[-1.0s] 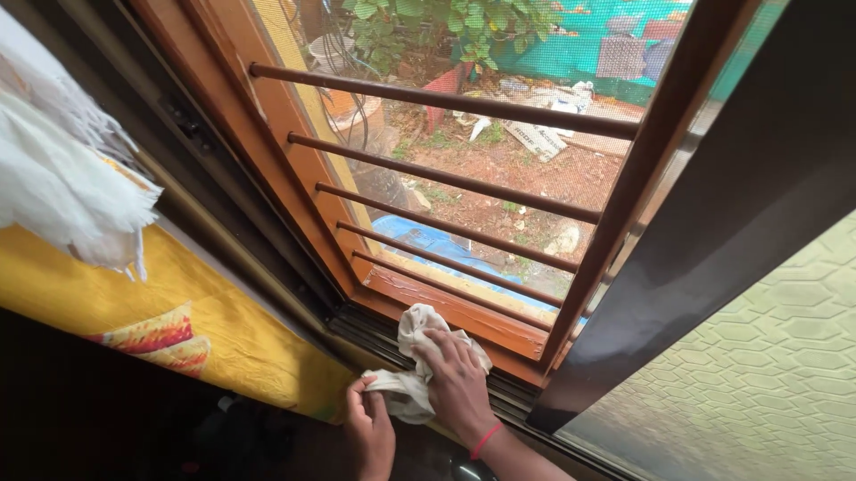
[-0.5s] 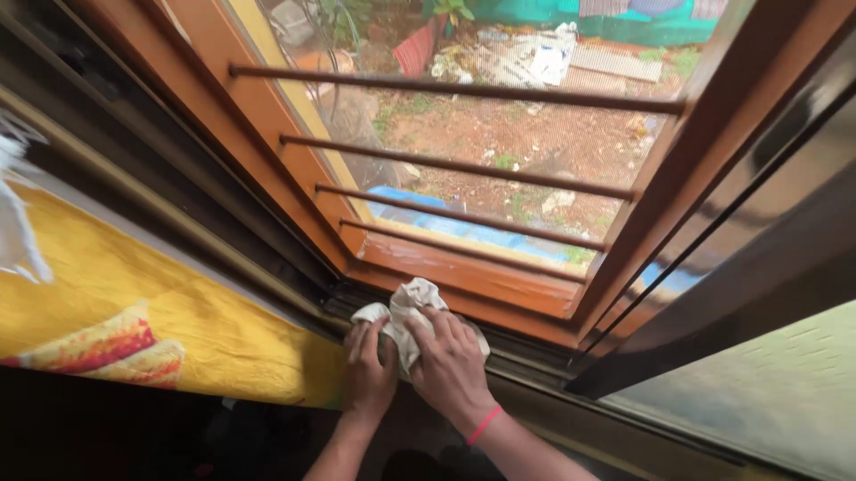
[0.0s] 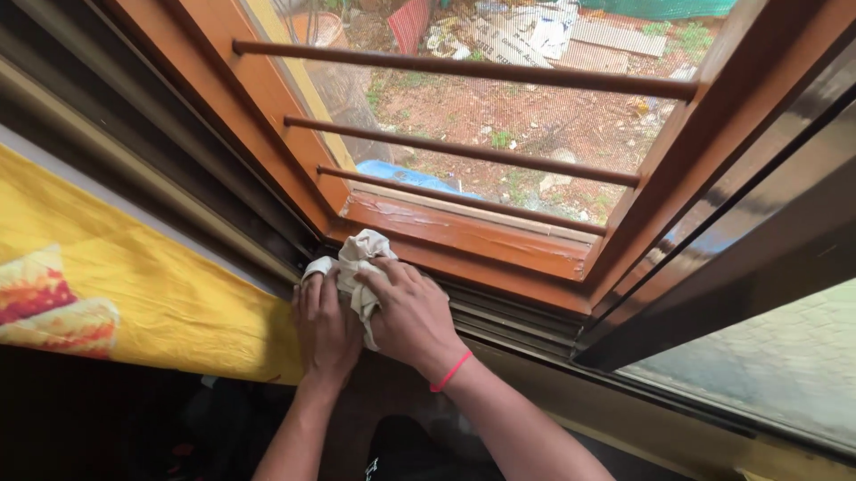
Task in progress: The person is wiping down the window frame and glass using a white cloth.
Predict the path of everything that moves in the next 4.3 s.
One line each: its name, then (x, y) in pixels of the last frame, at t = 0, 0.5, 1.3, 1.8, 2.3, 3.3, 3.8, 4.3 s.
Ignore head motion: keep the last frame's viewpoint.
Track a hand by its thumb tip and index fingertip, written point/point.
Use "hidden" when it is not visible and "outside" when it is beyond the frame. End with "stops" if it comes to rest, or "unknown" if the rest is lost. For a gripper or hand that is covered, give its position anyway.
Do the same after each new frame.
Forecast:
crumpled white cleaning cloth: (358, 278) (429, 292) (400, 291) (433, 292) (385, 284) (447, 294) (387, 264) (405, 293)
left hand: (352, 297)/(334, 265) (417, 324)/(396, 281) (394, 319)/(370, 281) (428, 331)/(401, 287) (383, 323)/(359, 288) (422, 310)/(398, 276) (400, 311)/(375, 270) (377, 316)/(364, 275)
right hand: (371, 308)/(357, 273) (446, 335)/(431, 288) (419, 332)/(404, 290) (446, 335)/(435, 291) (387, 332)/(384, 283) (469, 295)/(456, 247) (385, 262)/(381, 214) (424, 289)/(424, 244)

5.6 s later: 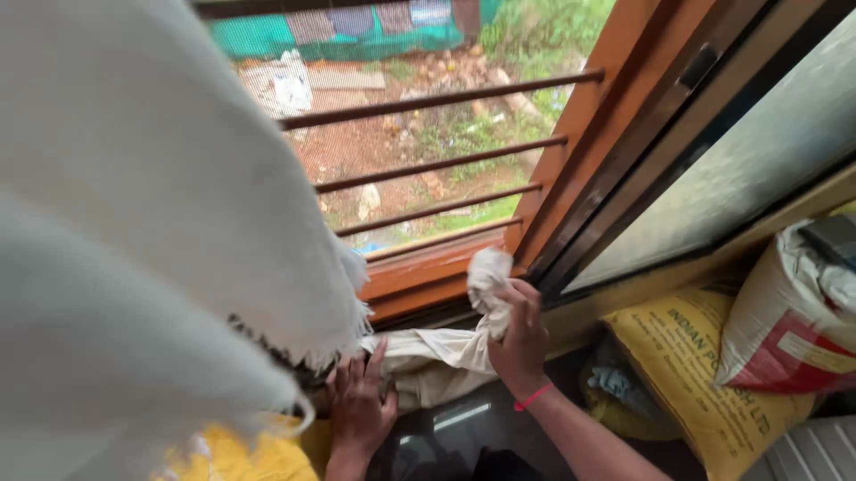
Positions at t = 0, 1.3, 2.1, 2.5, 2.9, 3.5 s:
crumpled white cleaning cloth: (457, 345) (454, 331) (456, 327) (439, 330) (440, 322) (428, 320)
left hand: (389, 383)/(378, 336) (397, 389)/(385, 351) (397, 378)/(376, 354) (422, 367)/(388, 344) stops
right hand: (490, 319)/(490, 292) (495, 318)/(488, 294) (488, 328)/(495, 310) (471, 343)/(446, 326) (476, 319)/(454, 308) (465, 316)/(440, 303)

